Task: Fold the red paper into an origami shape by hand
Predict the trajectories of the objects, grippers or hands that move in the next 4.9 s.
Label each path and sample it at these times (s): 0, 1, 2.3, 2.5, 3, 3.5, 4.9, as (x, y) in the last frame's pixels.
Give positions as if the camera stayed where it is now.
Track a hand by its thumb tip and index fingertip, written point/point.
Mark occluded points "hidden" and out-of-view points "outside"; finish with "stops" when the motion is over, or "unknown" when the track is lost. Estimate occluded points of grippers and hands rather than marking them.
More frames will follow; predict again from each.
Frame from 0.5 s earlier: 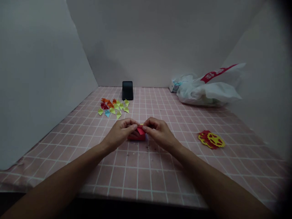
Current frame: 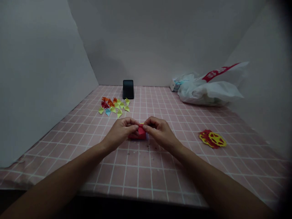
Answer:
small folded red origami paper: (141, 129) (141, 130) (141, 130) (141, 130) (137, 123) (140, 123) (141, 123)
left hand: (139, 127)/(140, 126) (141, 125)/(141, 126) (142, 126)/(139, 129) (143, 127)/(140, 128) (138, 120)/(136, 122) (140, 123)/(137, 122) (141, 124)/(137, 124)
right hand: (144, 126)/(146, 130) (144, 126)/(145, 130) (142, 126)/(144, 130) (143, 126)/(144, 131) (141, 128)/(139, 128) (143, 126)/(140, 128) (143, 125)/(147, 124)

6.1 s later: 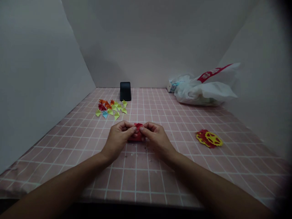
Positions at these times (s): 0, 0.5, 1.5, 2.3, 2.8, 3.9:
right hand: (138, 127)/(141, 133) (138, 127)/(142, 134) (137, 129)/(142, 133) (137, 129)/(142, 134) (137, 129)/(141, 134) (138, 128)/(140, 127)

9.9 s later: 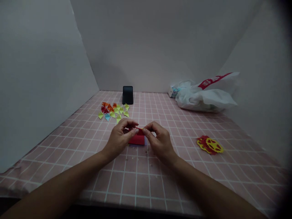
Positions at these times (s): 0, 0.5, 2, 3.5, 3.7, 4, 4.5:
left hand: (138, 129)/(137, 127) (138, 129)/(138, 131) (139, 130)/(138, 136) (140, 132)/(137, 125) (140, 131)/(136, 124) (139, 131)/(136, 133) (139, 130)/(137, 129)

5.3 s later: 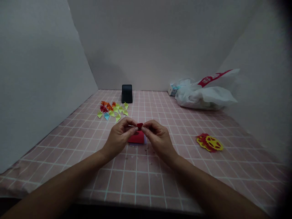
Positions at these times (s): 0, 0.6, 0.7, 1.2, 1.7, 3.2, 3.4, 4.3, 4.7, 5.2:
left hand: (138, 128)/(137, 126) (139, 129)/(135, 129) (139, 129)/(135, 129) (139, 129)/(133, 126) (139, 129)/(133, 126) (139, 132)/(136, 126) (139, 131)/(137, 126) (137, 128)/(132, 123) (137, 130)/(133, 124) (138, 130)/(133, 125)
right hand: (142, 128)/(142, 130) (141, 128)/(143, 131) (141, 128)/(143, 131) (140, 129)/(145, 129) (140, 129)/(143, 130) (138, 132)/(144, 130) stops

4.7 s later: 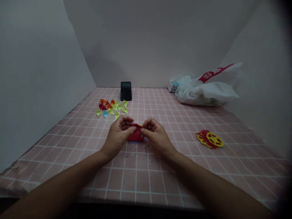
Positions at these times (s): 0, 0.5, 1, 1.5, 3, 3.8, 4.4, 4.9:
left hand: (137, 128)/(132, 122) (137, 128)/(133, 122) (138, 128)/(132, 122) (138, 130)/(134, 122) (138, 127)/(133, 122) (139, 128)/(135, 125) (139, 129)/(135, 128) (139, 130)/(134, 129)

